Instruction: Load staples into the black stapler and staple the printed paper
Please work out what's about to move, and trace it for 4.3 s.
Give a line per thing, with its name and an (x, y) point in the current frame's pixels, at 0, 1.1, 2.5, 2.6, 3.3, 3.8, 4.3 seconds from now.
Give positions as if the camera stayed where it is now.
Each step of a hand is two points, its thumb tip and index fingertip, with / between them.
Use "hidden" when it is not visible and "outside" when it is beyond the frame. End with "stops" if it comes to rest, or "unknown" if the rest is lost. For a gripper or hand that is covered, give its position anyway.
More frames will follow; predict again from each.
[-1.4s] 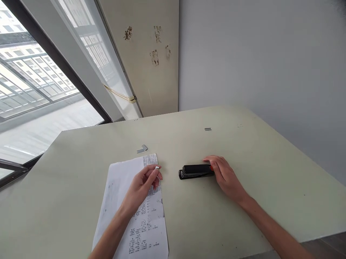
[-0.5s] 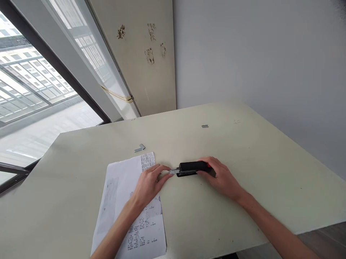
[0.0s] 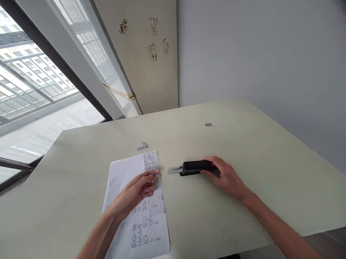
black stapler: (199, 168) (198, 167) (199, 169) (199, 170) (199, 171) (198, 175) (202, 178)
printed paper sheets: (135, 205) (135, 205) (135, 205) (135, 205) (131, 214) (151, 210) (166, 203)
strip of staples: (154, 175) (175, 169) hidden hidden hidden hidden hidden
left hand: (154, 174)/(159, 175) (172, 171)/(179, 168) (183, 166)/(175, 169) (183, 167)/(175, 168) (127, 164)/(124, 160) (144, 160)/(144, 164) (153, 156)/(154, 159)
right hand: (203, 170)/(201, 163) (202, 169)/(200, 163) (200, 170)/(199, 166) (200, 171)/(199, 166) (201, 174)/(200, 169) (201, 178)/(199, 172) (202, 182)/(199, 174)

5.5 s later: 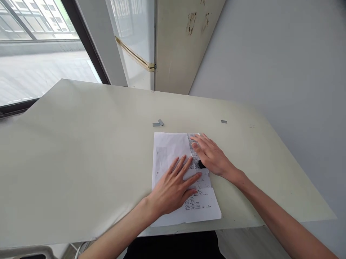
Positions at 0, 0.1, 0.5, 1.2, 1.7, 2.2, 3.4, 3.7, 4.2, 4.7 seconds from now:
black stapler: (202, 164) (202, 164) (200, 164) (203, 163) (202, 164) (202, 165) (226, 164) (211, 163) (215, 162) (215, 161)
printed paper sheets: (181, 176) (181, 176) (182, 175) (182, 175) (182, 175) (182, 175) (182, 175) (181, 177) (176, 177) (165, 176)
right hand: (193, 145)/(189, 139) (193, 145)/(189, 139) (192, 146)/(188, 140) (195, 143)/(189, 139) (194, 144)/(189, 140) (195, 144)/(189, 140) (190, 148)/(187, 140) (208, 147)/(199, 144) (230, 160)/(218, 159) (233, 158)/(220, 158)

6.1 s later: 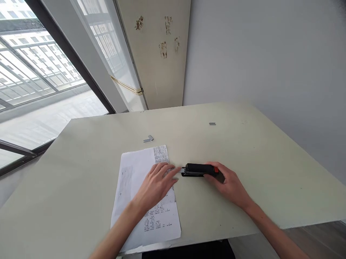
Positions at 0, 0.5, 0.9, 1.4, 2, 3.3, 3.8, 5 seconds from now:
black stapler: (201, 170) (201, 170) (201, 170) (199, 170) (199, 170) (199, 170) (198, 171) (169, 134)
strip of staples: hidden hidden hidden (176, 161) (185, 162) (207, 130) stops
left hand: (176, 179)/(182, 168) (174, 178)/(183, 170) (181, 171)/(184, 170) (180, 163)/(177, 157) (181, 157)/(182, 156) (144, 171)/(147, 172) (169, 184)/(173, 171) (120, 184)/(116, 167)
right hand: (207, 174)/(204, 166) (207, 174)/(204, 166) (209, 173)/(205, 165) (207, 174)/(207, 159) (196, 164)/(190, 163) (199, 159)/(195, 161) (204, 153)/(196, 161) (163, 137)/(167, 133)

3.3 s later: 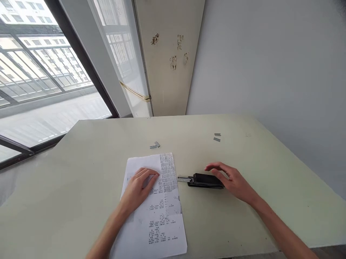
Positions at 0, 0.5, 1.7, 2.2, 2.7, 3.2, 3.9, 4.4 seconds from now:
black stapler: (206, 181) (206, 181) (178, 141) (168, 136) (157, 136) (156, 133) stops
left hand: (157, 176)/(160, 178) (182, 192)/(186, 179) (131, 189)/(128, 171) (132, 188)/(129, 171) (133, 188)/(130, 171) (135, 166)/(131, 158) (136, 149)/(133, 151) (137, 150)/(135, 152)
right hand: (213, 169)/(207, 170) (218, 163)/(208, 170) (175, 144)/(178, 140) (167, 138)/(169, 134) (166, 141)/(167, 134) (208, 158)/(204, 158) (213, 150)/(211, 146) (219, 138)/(217, 136)

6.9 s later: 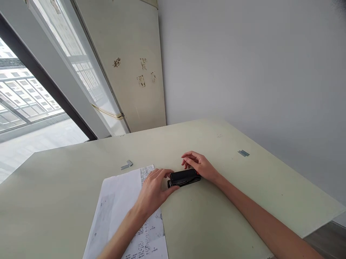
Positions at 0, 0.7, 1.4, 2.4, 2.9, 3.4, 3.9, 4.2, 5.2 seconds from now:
strip of staples: (125, 167) (125, 167) (125, 166) hidden hidden hidden (126, 168) (126, 170) (136, 164)
strip of staples: (130, 163) (130, 163) hidden (139, 159) (136, 160) (133, 160) (129, 161) stops
left hand: (178, 184)/(174, 175) (164, 191)/(161, 188) (133, 163)/(132, 163) (141, 160)/(140, 158) (138, 157)/(141, 158) (134, 157)/(135, 160) (129, 156)/(126, 159) (128, 169)/(124, 170) (136, 167)/(140, 163)
right hand: (185, 158)/(182, 159) (181, 164)/(180, 168) (182, 164)/(181, 168) (182, 164)/(181, 168) (182, 164)/(181, 168) (183, 163)/(181, 166) (183, 163)/(181, 167) stops

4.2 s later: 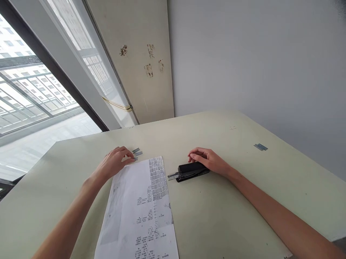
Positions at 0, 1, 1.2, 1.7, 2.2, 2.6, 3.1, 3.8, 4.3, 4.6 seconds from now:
black stapler: (192, 170) (192, 171) (193, 171) (193, 171) (193, 171) (193, 172) (193, 172) (193, 172) (190, 177) (188, 180)
strip of staples: (134, 160) (144, 154) (146, 157) (152, 164) (159, 162) (171, 172) (175, 176) (176, 177) (180, 186) hidden
left hand: (136, 158)/(132, 160) (143, 157)/(147, 153) (144, 156)/(148, 156) (152, 159)/(160, 161) (158, 161)/(163, 160) (170, 175)/(173, 169) (174, 181)/(177, 175) (175, 180)/(178, 175) (180, 190)/(176, 189) (180, 184)/(173, 184)
right hand: (191, 155)/(190, 160) (191, 156)/(189, 160) (191, 156)/(190, 160) (192, 156)/(190, 160) (192, 156)/(189, 160) (192, 156)/(190, 160) (191, 156)/(190, 160) (191, 156)/(190, 161) (189, 156)/(186, 164) (187, 160)/(183, 166)

